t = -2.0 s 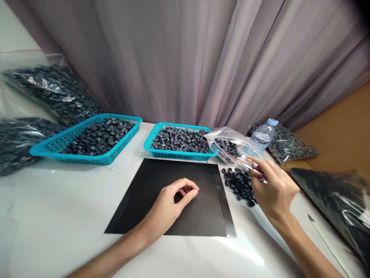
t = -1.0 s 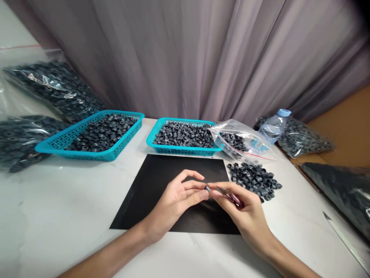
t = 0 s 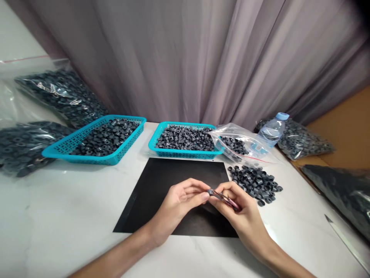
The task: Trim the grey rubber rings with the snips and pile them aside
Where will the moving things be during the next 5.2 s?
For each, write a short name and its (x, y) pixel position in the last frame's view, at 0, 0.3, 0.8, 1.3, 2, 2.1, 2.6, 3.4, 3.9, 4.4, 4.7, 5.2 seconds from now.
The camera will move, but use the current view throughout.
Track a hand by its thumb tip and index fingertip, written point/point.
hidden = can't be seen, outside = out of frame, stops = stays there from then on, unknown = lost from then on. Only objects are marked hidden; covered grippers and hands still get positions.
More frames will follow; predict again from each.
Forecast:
left hand: (210, 193)/(210, 190) (207, 190)/(208, 186) (212, 196)/(213, 192) (211, 197)/(212, 196) (210, 201)/(212, 195) (210, 200)/(212, 198) (210, 197)/(214, 193) (211, 195)/(212, 185) (212, 195)/(217, 192) (210, 193)/(208, 190) (210, 192)/(209, 194) (211, 193)/(208, 197)
right hand: (214, 198)/(217, 198) (216, 196)/(213, 191) (217, 197)/(215, 198) (216, 197)/(218, 198) (217, 196)/(217, 197) (216, 195)/(217, 198) (216, 196)/(216, 200) (219, 193)/(215, 198) (217, 198)/(216, 191) (213, 200)/(212, 197) (214, 198)/(215, 199) (216, 195)/(216, 199)

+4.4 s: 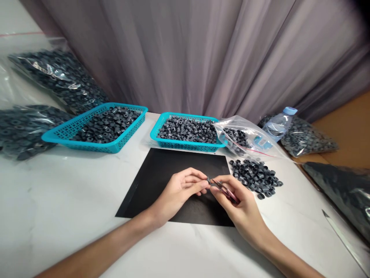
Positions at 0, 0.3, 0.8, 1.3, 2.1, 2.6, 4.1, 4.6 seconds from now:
left hand: (211, 183)/(209, 181) (210, 182)/(209, 184) (212, 183)/(208, 187) (211, 182)/(209, 187) (214, 191)/(211, 184) (212, 191)/(210, 186) (208, 189)/(214, 184) (211, 181)/(214, 184)
right hand: (214, 190)/(212, 187) (214, 188)/(215, 190) (217, 185)/(216, 189) (215, 189)/(212, 178) (214, 190)/(211, 186) (214, 189)/(212, 187) (215, 187)/(213, 186) (217, 188)/(214, 183)

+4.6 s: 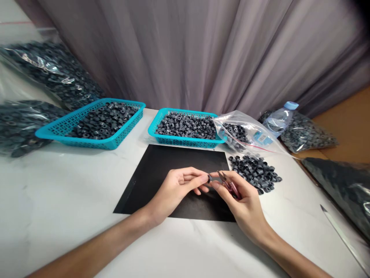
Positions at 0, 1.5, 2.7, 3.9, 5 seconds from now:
left hand: (209, 177)/(213, 180) (211, 177)/(213, 175) (211, 179)/(219, 175) (213, 179)/(215, 179) (212, 178)/(212, 171)
right hand: (215, 184)/(212, 179) (217, 182)/(217, 182) (221, 180)/(220, 182) (219, 181)/(216, 181) (225, 181)/(220, 164)

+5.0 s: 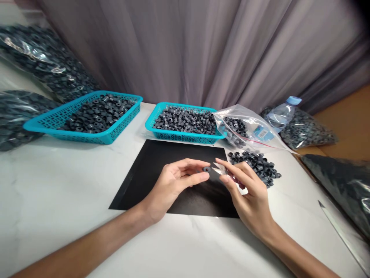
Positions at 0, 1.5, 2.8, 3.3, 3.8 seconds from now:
pink thread snips: (230, 175) (226, 173) (225, 168) (219, 166) (216, 164)
clear zip bag with a few rings: (243, 127) (243, 127) (243, 127) (252, 103) (248, 88)
left hand: (210, 174)/(211, 166) (208, 175)/(210, 172) (245, 154)/(234, 155) (235, 135)/(263, 112) (241, 96)/(262, 67)
right hand: (224, 177)/(219, 160) (224, 173)/(217, 159) (216, 160)/(211, 166) (214, 162)/(209, 167) (211, 161)/(209, 166)

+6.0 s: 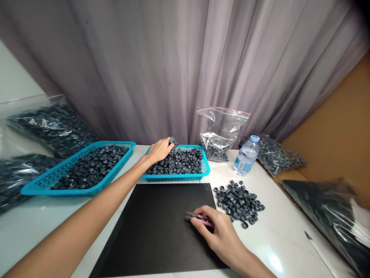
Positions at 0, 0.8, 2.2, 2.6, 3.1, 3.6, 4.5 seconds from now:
pink thread snips: (200, 219) (201, 222) (208, 225) (210, 227) (214, 230) stops
handful of grey rubber rings: hidden (166, 191) (177, 206) (174, 209) stops
right hand: (195, 219)/(194, 220) (195, 220)/(194, 223) (205, 222)/(205, 214) (196, 197)/(197, 185) (189, 189)/(191, 184) (188, 193)/(182, 189) (197, 181)/(196, 173)

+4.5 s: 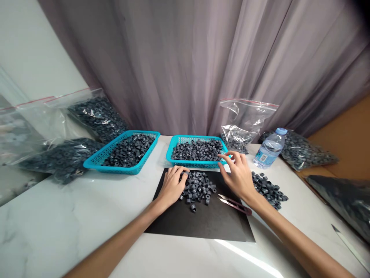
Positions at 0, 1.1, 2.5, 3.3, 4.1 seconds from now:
left hand: (185, 173)/(190, 174) (182, 172)/(184, 172) (188, 180)/(193, 183) (190, 180)/(196, 181) (188, 179)/(193, 181)
right hand: (220, 164)/(218, 158) (218, 174)/(217, 168) (208, 205)/(207, 209) stops

